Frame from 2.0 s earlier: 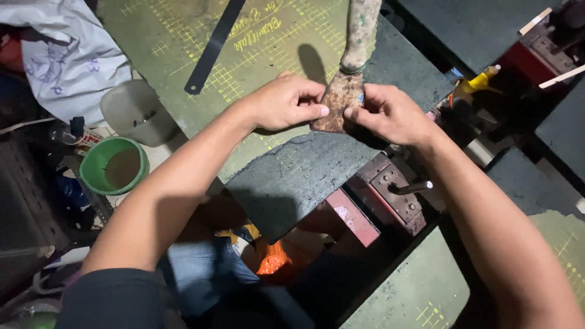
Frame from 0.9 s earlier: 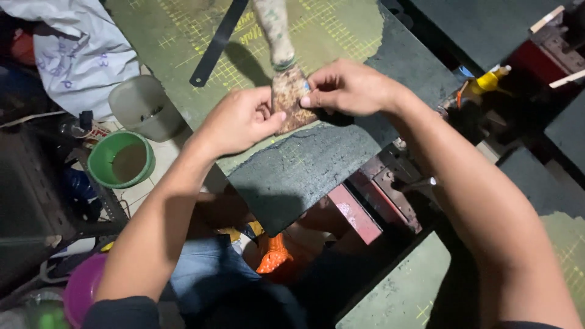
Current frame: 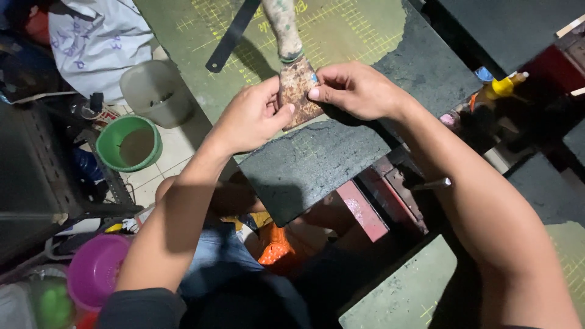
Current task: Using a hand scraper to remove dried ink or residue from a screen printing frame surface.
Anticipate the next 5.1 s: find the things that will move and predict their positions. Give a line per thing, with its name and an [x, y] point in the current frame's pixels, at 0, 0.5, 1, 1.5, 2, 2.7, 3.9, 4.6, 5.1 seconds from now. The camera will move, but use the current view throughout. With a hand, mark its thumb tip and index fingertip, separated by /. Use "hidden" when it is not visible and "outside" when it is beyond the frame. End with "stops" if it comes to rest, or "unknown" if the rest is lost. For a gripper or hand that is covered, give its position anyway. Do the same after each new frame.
rusty hand scraper: [293, 68] [296, 70] [298, 73] [307, 69] [309, 75] [303, 60] [289, 75] [285, 80] [278, 64]
left hand: [292, 106]/[292, 102] [291, 112]/[287, 112] [291, 112]/[283, 115] [297, 110]/[284, 115] [296, 115]/[287, 121] [292, 104]/[286, 110] [272, 115]/[265, 122] [273, 121]/[265, 128] [267, 109]/[262, 121]
right hand: [309, 95]/[322, 103] [310, 103]/[319, 106] [308, 102]/[318, 108] [319, 98]/[328, 102] [318, 103]/[327, 106] [323, 94]/[332, 100] [301, 106]/[312, 112] [290, 111]/[300, 115] [298, 99]/[306, 106]

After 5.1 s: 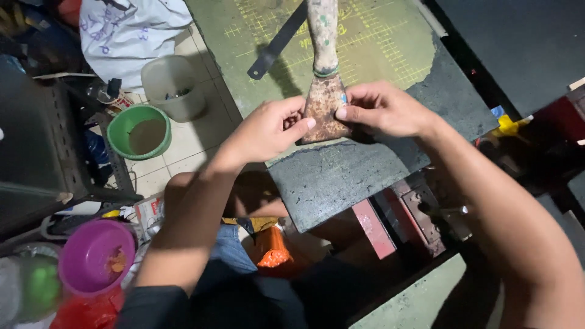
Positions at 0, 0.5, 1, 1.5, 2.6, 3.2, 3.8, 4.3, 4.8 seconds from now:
rusty hand scraper: [325, 82] [319, 96] [314, 100] [320, 89] [302, 89] [300, 87] [302, 99] [300, 90] [287, 89]
left hand: [309, 121]/[303, 131] [299, 132]/[289, 139] [299, 138]/[286, 142] [307, 133]/[303, 138] [299, 122]/[277, 126] [301, 117]/[269, 124] [301, 129]/[271, 136] [300, 123]/[274, 135] [292, 127]/[259, 129]
right hand: [337, 116]/[343, 123] [327, 127]/[336, 130] [319, 130]/[331, 134] [333, 123]/[338, 129] [275, 36]/[294, 64] [272, 45]/[271, 41] [275, 61]/[283, 65] [267, 34]/[266, 49] outside/[262, 32]

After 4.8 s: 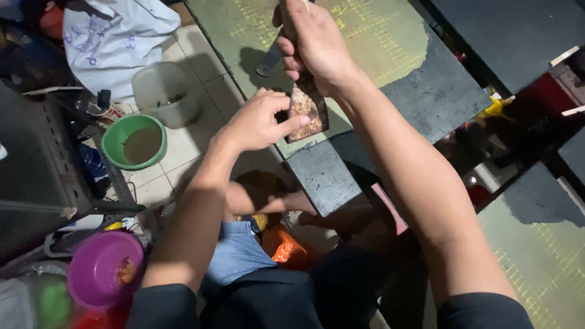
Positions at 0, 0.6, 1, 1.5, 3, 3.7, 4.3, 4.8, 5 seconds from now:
rusty hand scraper: [304, 84] [296, 90] [297, 95] [311, 79] [323, 77] [329, 79] [316, 90] [300, 90] [295, 95]
left hand: [307, 120]/[276, 125] [304, 123]/[278, 132] [305, 128]/[270, 133] [312, 116]/[288, 129] [312, 112]/[293, 125] [307, 162]/[299, 147] [313, 130]/[292, 135] [301, 130]/[277, 138] [295, 132]/[273, 138]
right hand: outside/[283, 32] [270, 4]/[288, 52] [270, 8]/[284, 59] outside/[293, 30] outside/[313, 35] outside/[313, 11] [295, 11]/[307, 39] [271, 16]/[288, 50] [254, 29]/[279, 48]

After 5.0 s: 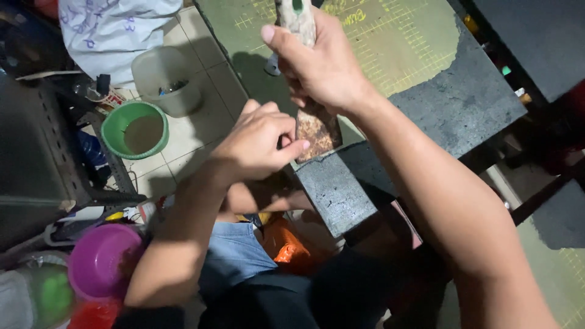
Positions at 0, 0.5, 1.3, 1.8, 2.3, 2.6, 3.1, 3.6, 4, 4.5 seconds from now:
rusty hand scraper: [310, 102] [304, 103] [289, 113] [292, 115] [295, 118] [313, 123] [429, 62] [431, 59] [458, 74] [440, 66]
left hand: [307, 141]/[281, 147] [301, 146]/[281, 153] [291, 154]/[276, 159] [292, 151]/[272, 159] [293, 157]/[273, 162] [293, 159]/[278, 166] [313, 205]/[314, 165] [359, 207]/[347, 143] [393, 179]/[385, 134] [412, 100]/[409, 91]
right hand: [266, 26]/[295, 50] [261, 43]/[285, 62] [242, 57]/[269, 71] [246, 56]/[277, 73] [251, 61]/[282, 71] [275, 51]/[301, 66] [359, 5]/[378, 40] outside/[453, 21] outside/[470, 30] outside/[451, 19]

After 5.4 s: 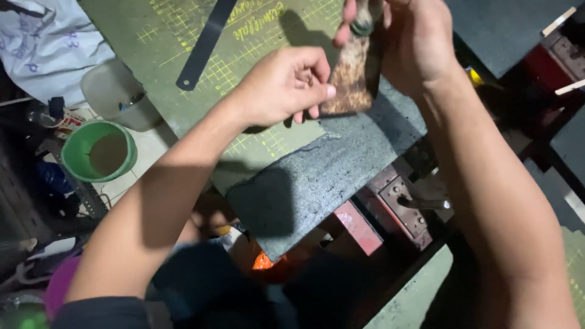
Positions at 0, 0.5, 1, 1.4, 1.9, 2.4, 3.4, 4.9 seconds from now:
rusty hand scraper: [357, 42] [363, 74] [360, 82] [355, 79] [356, 78] [354, 84] [369, 83] [438, 51]
left hand: [331, 92]/[323, 91] [341, 111]/[331, 107] [337, 119]/[325, 115] [333, 110]/[322, 107] [332, 113]/[319, 110] [332, 121]/[319, 115] [344, 115]/[332, 113] [316, 154]/[338, 136]
right hand: outside/[355, 15] [374, 1]/[362, 26] [365, 14]/[363, 36] [368, 9]/[353, 50] [364, 13]/[354, 52] [365, 20]/[358, 50] [371, 31]/[366, 57] [469, 8]/[455, 21]

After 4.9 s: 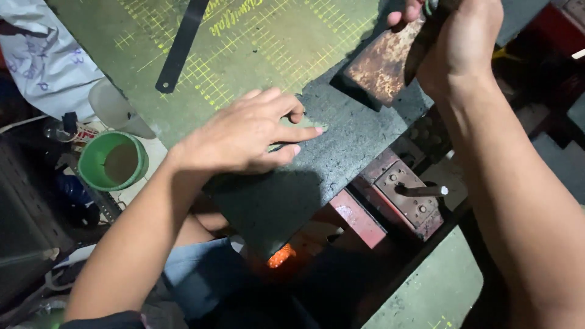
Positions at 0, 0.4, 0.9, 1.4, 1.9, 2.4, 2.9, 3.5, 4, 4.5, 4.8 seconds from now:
rusty hand scraper: [416, 26] [368, 62] [329, 68] [324, 74] [324, 72] [317, 76] [312, 70] [205, 112] [206, 125] [194, 115] [173, 128]
left hand: [297, 149]/[321, 129] [300, 135]/[300, 136] [313, 107]/[298, 112] [308, 113]/[287, 116] [309, 107]/[288, 108] [303, 115]/[274, 113] [301, 110]/[289, 120] [220, 153]/[210, 165] [218, 159]/[197, 167] [204, 150]/[192, 163] [186, 164]/[174, 177]
right hand: outside outside/[367, 4] [320, 1]/[322, 47] [321, 9]/[310, 24] [320, 1]/[317, 44] [311, 16]/[302, 26] outside/[297, 10] [159, 50]/[191, 104] [156, 70]/[188, 109] [136, 50]/[155, 68] [106, 70]/[124, 81]

